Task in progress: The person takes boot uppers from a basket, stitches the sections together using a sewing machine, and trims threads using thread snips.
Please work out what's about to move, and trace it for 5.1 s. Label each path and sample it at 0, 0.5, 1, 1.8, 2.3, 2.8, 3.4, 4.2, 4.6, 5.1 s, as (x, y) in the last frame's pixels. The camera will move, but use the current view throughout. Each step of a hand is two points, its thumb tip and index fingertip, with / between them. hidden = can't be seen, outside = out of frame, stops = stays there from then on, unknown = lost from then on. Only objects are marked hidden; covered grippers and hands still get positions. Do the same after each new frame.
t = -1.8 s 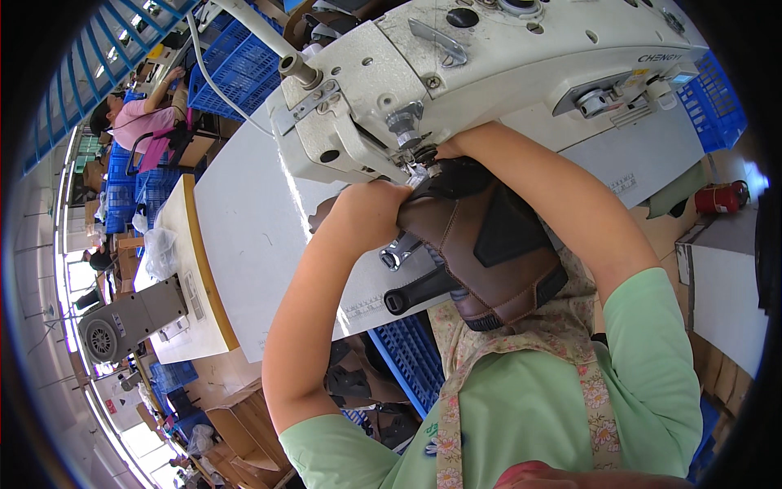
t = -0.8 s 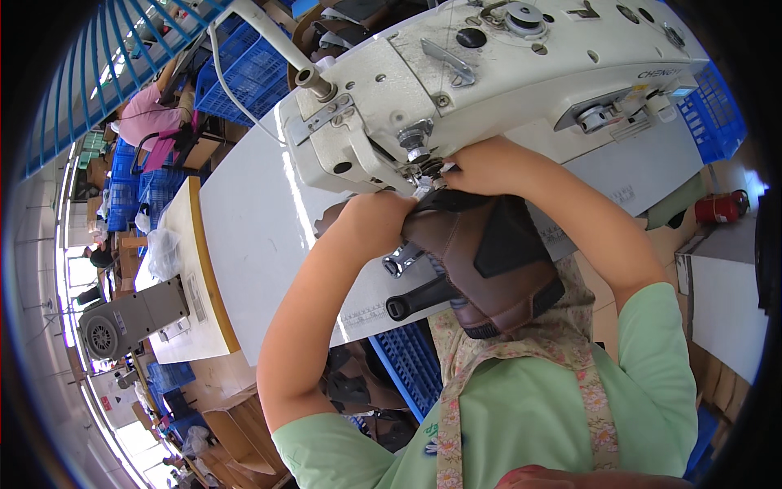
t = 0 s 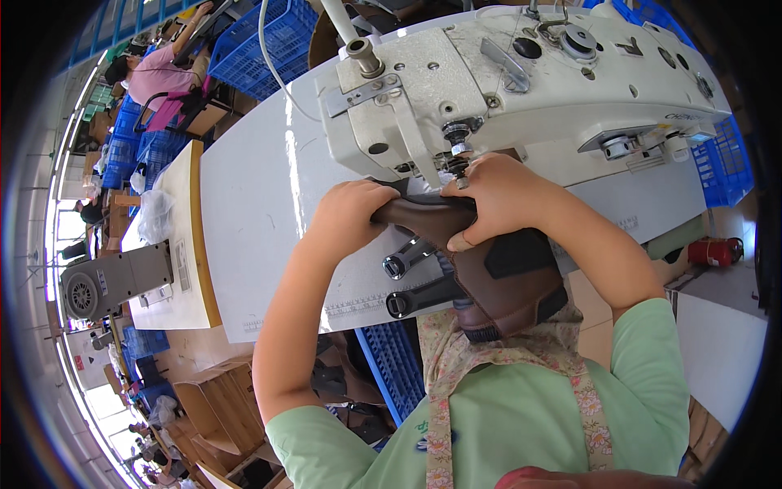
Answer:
brown and black boot upper: (495, 263) (489, 265) (482, 262) (475, 258) (473, 257) (475, 252) (451, 285) (437, 334) (440, 337) (324, 310)
orange thread snips: hidden hidden (555, 191) (555, 191) (555, 191) (555, 191) (555, 191) (541, 178) (516, 260) (500, 315)
left hand: (381, 216)/(394, 193) (375, 208)/(390, 197) (372, 200)/(384, 183) (375, 189)/(384, 163) (372, 191)/(380, 166) (370, 192)/(373, 174) (365, 255)/(386, 233) (382, 336)/(400, 326) (384, 343)/(403, 334) unknown
right hand: (463, 249)/(454, 194) (459, 249)/(452, 194) (450, 240)/(467, 191) (447, 224)/(443, 169) (445, 227)/(447, 176) (438, 220)/(469, 184) (446, 303)/(457, 243) (547, 177)/(552, 171) (522, 248)/(518, 237) (502, 306)/(500, 282)

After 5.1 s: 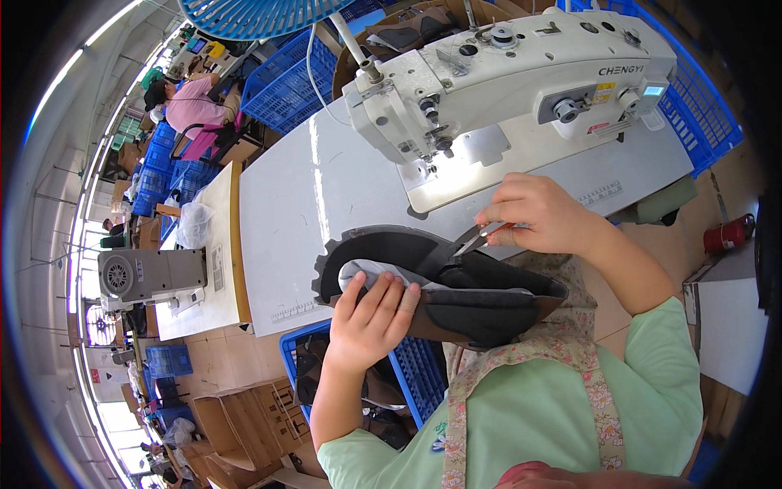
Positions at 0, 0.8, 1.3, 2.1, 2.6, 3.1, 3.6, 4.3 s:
brown and black boot upper: (346, 280) (266, 273) hidden hidden hidden hidden hidden hidden
orange thread snips: (481, 235) (509, 173) (510, 171) (509, 173) (521, 168) (506, 175) stops
right hand: (492, 247)/(486, 225) (511, 182)/(512, 166) (507, 183)/(508, 166) (511, 183)/(511, 168) (523, 170)/(518, 156) (515, 200)/(507, 178) (514, 200)/(510, 179) (515, 202)/(511, 182)

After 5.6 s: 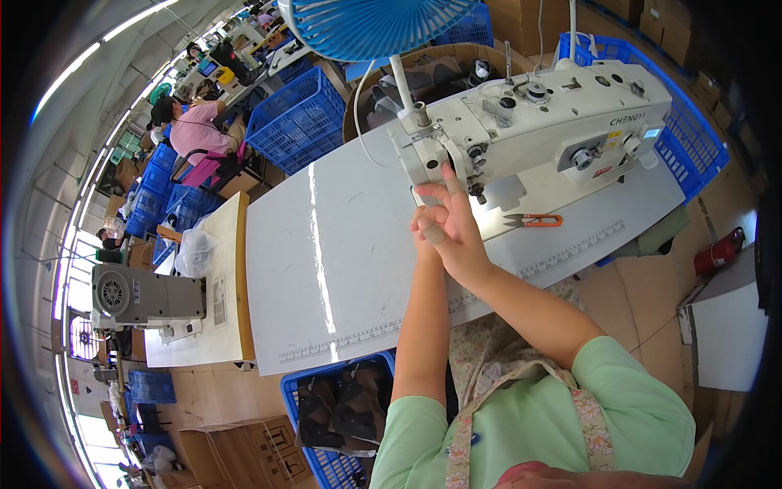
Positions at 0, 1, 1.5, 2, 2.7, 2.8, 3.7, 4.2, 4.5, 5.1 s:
brown and black boot upper: (360, 401) (360, 401) (360, 401) (360, 401) (367, 411) (368, 419) (336, 416) (382, 383) (410, 356) (546, 359)
left hand: (458, 212)/(451, 215) (444, 224)/(442, 223) (418, 213)/(418, 210) (424, 330)/(421, 326) (380, 427)/(377, 425) (373, 431)/(370, 429) (319, 478)/(315, 468) (366, 394)/(367, 377) (440, 373)/(426, 351) (512, 345)/(513, 326)
right hand: (422, 220)/(440, 171) (463, 242)/(458, 223) (482, 262)/(476, 242) (489, 283)/(481, 274) (491, 283)/(483, 274) (491, 284)/(482, 274) (438, 426)/(393, 411) (414, 378)/(390, 325) (416, 299)/(401, 273) (540, 367)/(492, 341)

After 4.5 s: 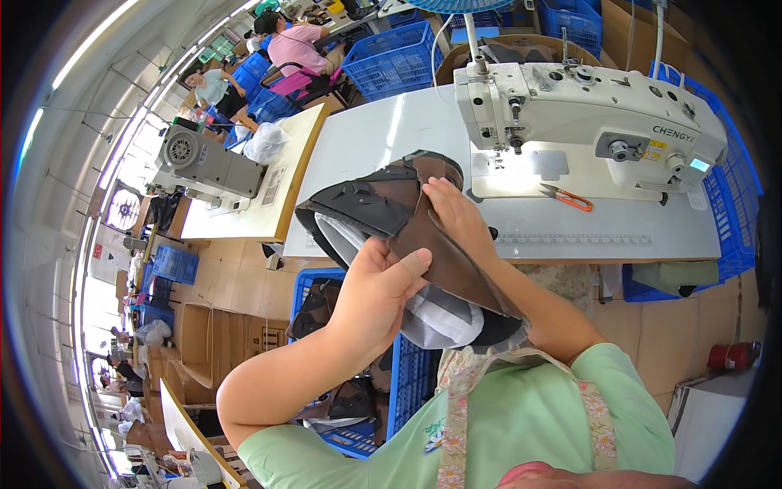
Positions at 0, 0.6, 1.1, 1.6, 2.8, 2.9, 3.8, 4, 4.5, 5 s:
brown and black boot upper: (409, 244) (521, 291) (539, 310) (525, 293) (482, 239) (481, 238) (480, 232) stops
left hand: (423, 248)/(421, 233) (493, 256)/(506, 256) (515, 247)/(519, 265) (425, 293)/(442, 263) (440, 215)/(446, 220) (444, 213)/(449, 219) (452, 194)/(439, 191) (474, 199)/(456, 167) (498, 239)/(487, 205) (497, 242)/(488, 207)
right hand: (437, 214)/(431, 183) (514, 298)/(482, 261) (514, 318)/(502, 301) (509, 335)/(502, 321) (549, 232)/(522, 202) (533, 226)/(504, 196) (527, 215)/(517, 208) (528, 216)/(514, 206) (527, 224)/(516, 212) (532, 234)/(513, 214)

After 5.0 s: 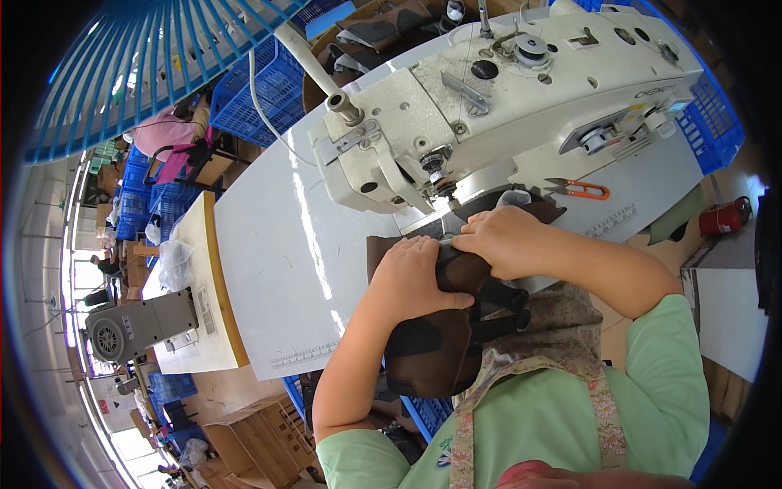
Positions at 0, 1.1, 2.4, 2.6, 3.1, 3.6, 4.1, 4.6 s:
left hand: (465, 303)/(435, 259) (463, 285)/(430, 243) (456, 267)/(421, 237) (457, 266)/(428, 232) (455, 267)/(436, 220) stops
right hand: (499, 263)/(467, 248) (482, 236)/(452, 231) (487, 220)/(477, 216) (486, 219)/(459, 216) (480, 221)/(467, 216) (480, 224)/(470, 219) (483, 222)/(469, 217) (488, 224)/(474, 219)

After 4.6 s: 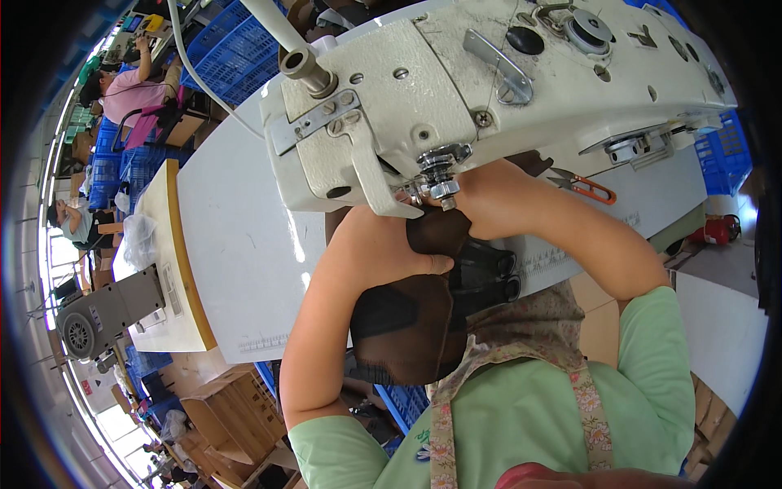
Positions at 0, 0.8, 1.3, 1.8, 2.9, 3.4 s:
left hand: (441, 265)/(419, 206) (437, 263)/(422, 210) (446, 268)/(417, 210) (445, 269)/(417, 210) (447, 269)/(415, 214) (424, 279)/(383, 215)
right hand: (480, 215)/(465, 207) (480, 217)/(463, 209) (479, 216)/(464, 206) (480, 217)/(465, 207) (465, 217)/(443, 206) (472, 215)/(435, 208)

